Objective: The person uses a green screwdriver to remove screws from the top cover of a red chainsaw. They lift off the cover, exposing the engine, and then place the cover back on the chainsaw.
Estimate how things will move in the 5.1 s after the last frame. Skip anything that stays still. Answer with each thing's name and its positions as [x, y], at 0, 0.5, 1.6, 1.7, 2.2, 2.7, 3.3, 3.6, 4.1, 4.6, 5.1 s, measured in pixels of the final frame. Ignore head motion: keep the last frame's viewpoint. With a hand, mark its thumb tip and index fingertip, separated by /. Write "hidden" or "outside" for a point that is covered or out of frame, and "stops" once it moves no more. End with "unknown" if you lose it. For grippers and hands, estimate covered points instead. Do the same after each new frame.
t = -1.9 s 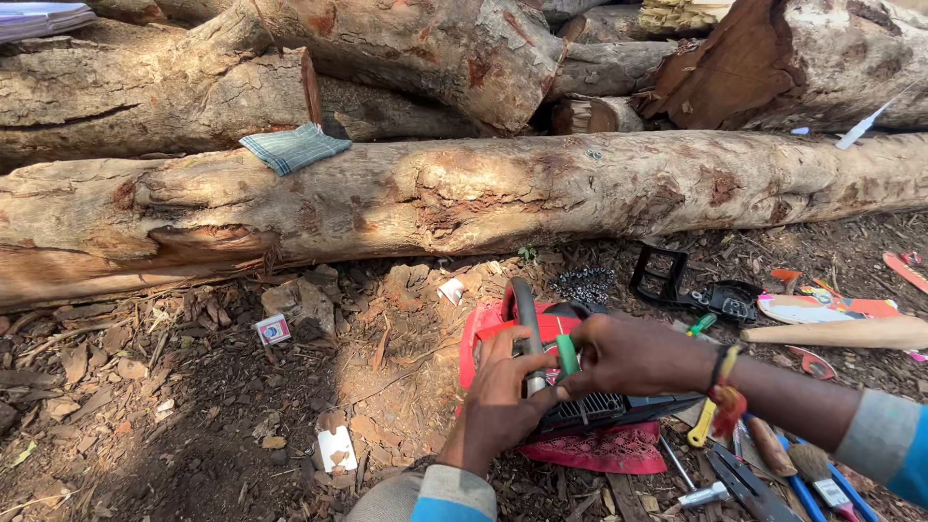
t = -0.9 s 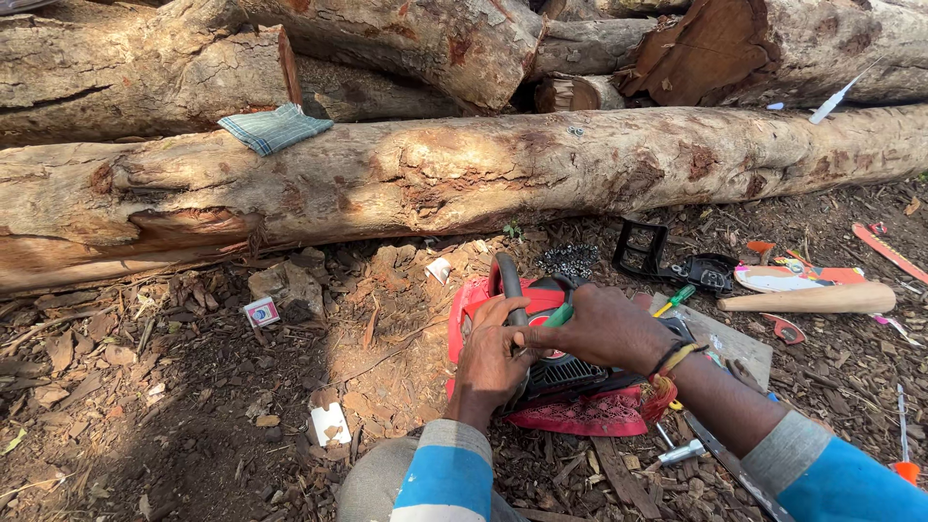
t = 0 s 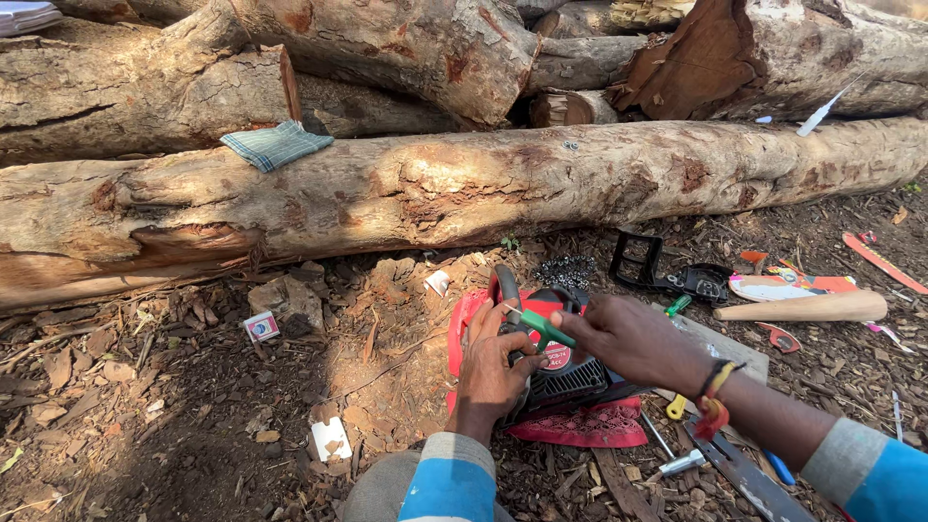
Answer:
green T-handle screwdriver: [547, 328] [549, 328] [530, 320] [528, 327] [548, 324] [542, 326] [531, 338] [549, 321] [541, 316] [534, 311] [551, 323]
left hand: [546, 367]/[532, 359] [543, 367]/[530, 358] [543, 359]/[536, 348] [542, 361]/[534, 352] [527, 363]/[533, 340] [551, 357]/[537, 336] [542, 357]/[531, 346] [550, 359]/[534, 346] [532, 348]/[527, 335] [544, 366]/[530, 353] [546, 362]/[535, 349]
right hand: [552, 332]/[589, 355] [581, 371]/[600, 350] [533, 349]/[522, 314] [535, 349]/[508, 324] [531, 379]/[535, 365] [590, 334]/[563, 332] [558, 363]/[514, 352] [597, 343]/[581, 348] [503, 357]/[516, 350] [532, 324]/[532, 307] [581, 363]/[525, 351]

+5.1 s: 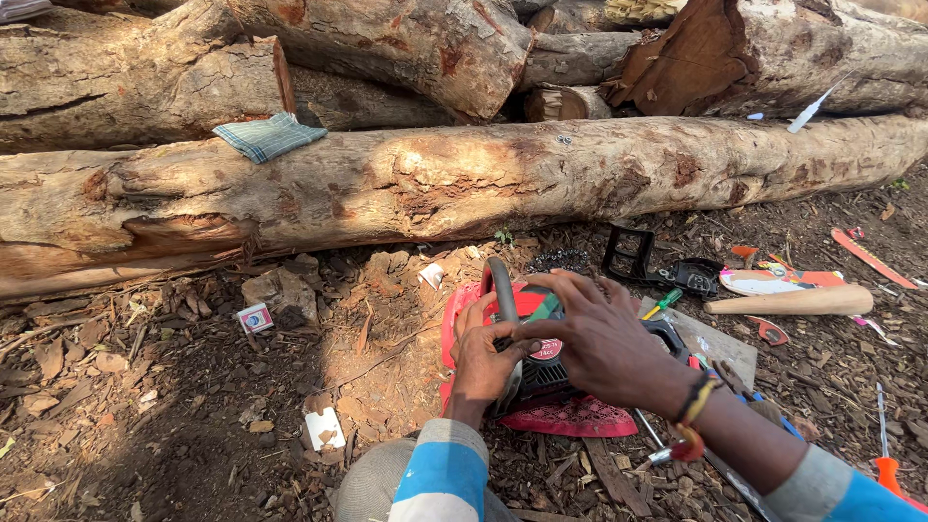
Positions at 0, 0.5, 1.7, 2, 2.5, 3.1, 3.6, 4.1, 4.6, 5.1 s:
left hand: [538, 352]/[527, 339] [541, 354]/[529, 341] [534, 360]/[520, 346] [534, 358]/[522, 345] [531, 341]/[513, 313] [530, 353]/[522, 341] [532, 359]/[527, 347] [526, 348]/[520, 342] [530, 358]/[526, 345] [537, 358]/[531, 349]
right hand: [571, 351]/[516, 340] [584, 345]/[580, 358] [494, 303]/[493, 309] [549, 380]/[548, 359] [485, 342]/[484, 339] [531, 349]/[542, 338] [531, 346]/[529, 329] [524, 345]/[531, 340] [527, 343]/[530, 341] [536, 328]/[544, 335]

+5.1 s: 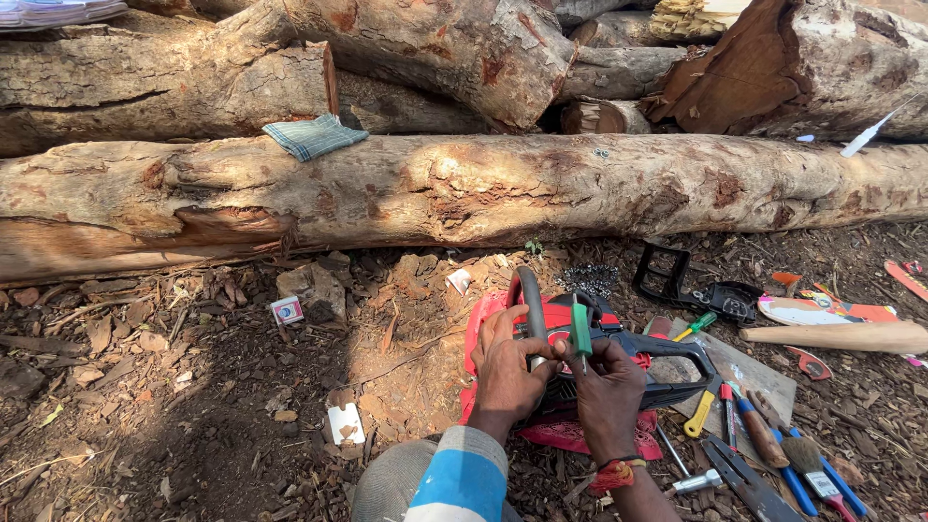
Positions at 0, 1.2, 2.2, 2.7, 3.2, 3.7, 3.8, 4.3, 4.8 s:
green T-handle screwdriver: [581, 329] [572, 327] [575, 330] [575, 323] [581, 333] [595, 318] [612, 321] [660, 336] [653, 339]
left hand: [561, 372]/[556, 363] [556, 358]/[549, 356] [552, 362]/[550, 348] [556, 357]/[544, 357] [560, 364]/[549, 356] [568, 354]/[564, 343] [579, 351]/[576, 338] [637, 367]/[646, 346] [633, 370]/[637, 359]
right hand: [562, 342]/[569, 349] [557, 351]/[571, 347] [548, 359]/[556, 347] [557, 358]/[567, 344] [552, 358]/[555, 349] [565, 344]/[566, 334] [580, 347]/[581, 331] [642, 365]/[636, 358] [635, 369]/[632, 362]

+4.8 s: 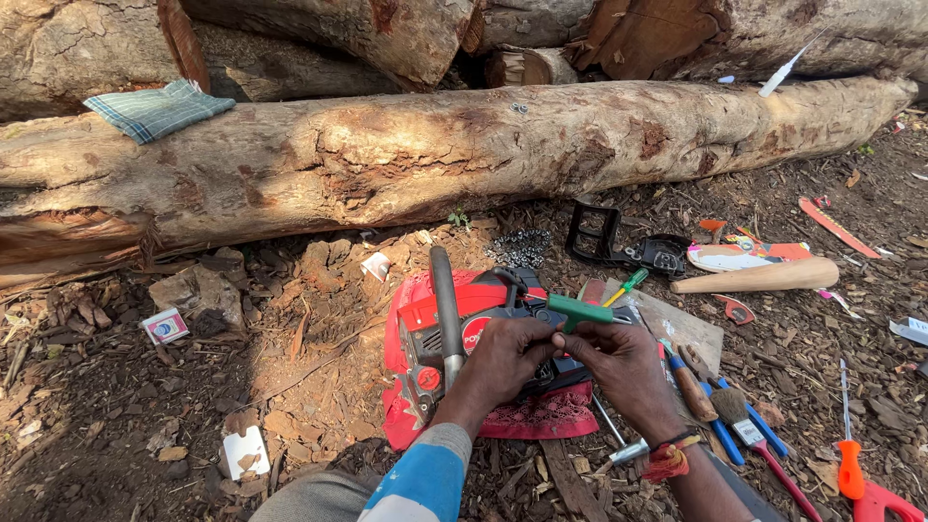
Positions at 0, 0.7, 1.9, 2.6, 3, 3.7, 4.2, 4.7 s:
green T-handle screwdriver: [580, 310] [559, 292] [567, 340] [596, 317] [594, 320] [578, 319] stops
left hand: [560, 347]/[564, 334] [557, 347]/[558, 336] [473, 325]/[428, 258] [568, 354]/[572, 340] [569, 352]/[572, 342] [566, 351]/[566, 340] [565, 348]/[567, 339] [560, 351]/[560, 343]
right hand: [563, 344]/[561, 336] [542, 292]/[573, 305] [550, 382]/[559, 331] [559, 320]/[604, 289] [574, 353]/[587, 314] [575, 303]/[638, 338] [581, 305]/[593, 335] [594, 343]/[563, 331]

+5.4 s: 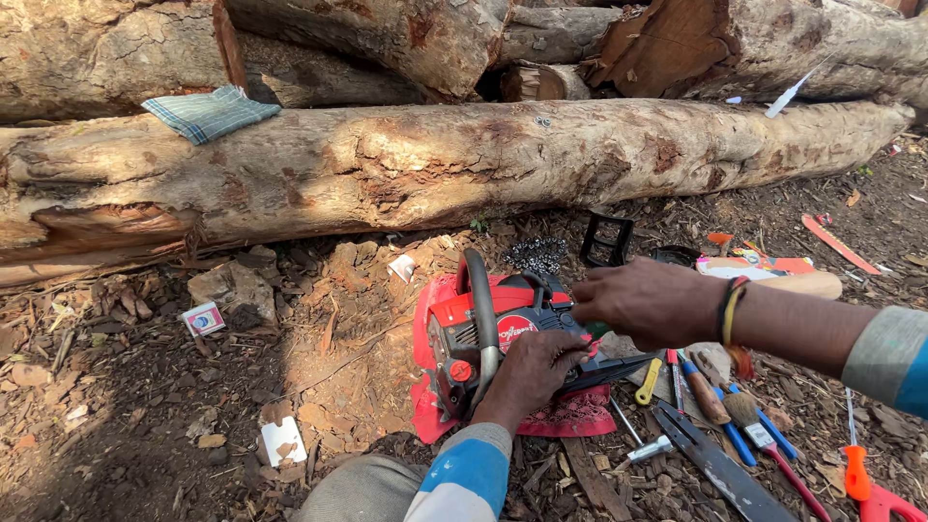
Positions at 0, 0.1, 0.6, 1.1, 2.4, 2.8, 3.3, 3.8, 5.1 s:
green T-handle screwdriver: [596, 328] [598, 326] [605, 319] [605, 323] [614, 338] [609, 319] [608, 325] [611, 325] [602, 321]
left hand: [582, 357]/[583, 345] [582, 358]/[586, 343] [589, 357]/[592, 348] [585, 355]/[586, 344] [600, 348]/[615, 327] [604, 337]/[605, 323] [615, 348]/[602, 331] [609, 342]/[606, 327] [611, 343]/[592, 329]
right hand: [612, 341]/[590, 326] [610, 344]/[587, 337] [593, 346]/[620, 337] [594, 327]/[652, 335] [642, 328]/[576, 332] [627, 346]/[619, 308] [580, 364]/[584, 352] [576, 368]/[579, 364] [570, 370]/[572, 365]

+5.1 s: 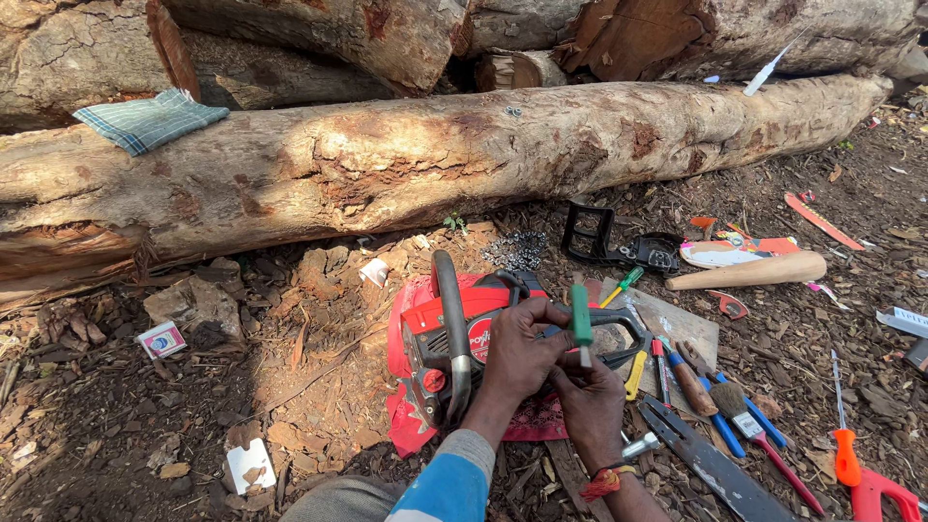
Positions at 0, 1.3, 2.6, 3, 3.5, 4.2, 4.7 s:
left hand: [590, 340]/[571, 327] [583, 342]/[587, 326] [565, 349]/[566, 336] [573, 350]/[560, 341] [591, 341]/[588, 328] [562, 348]/[562, 333] [575, 334]/[577, 320]

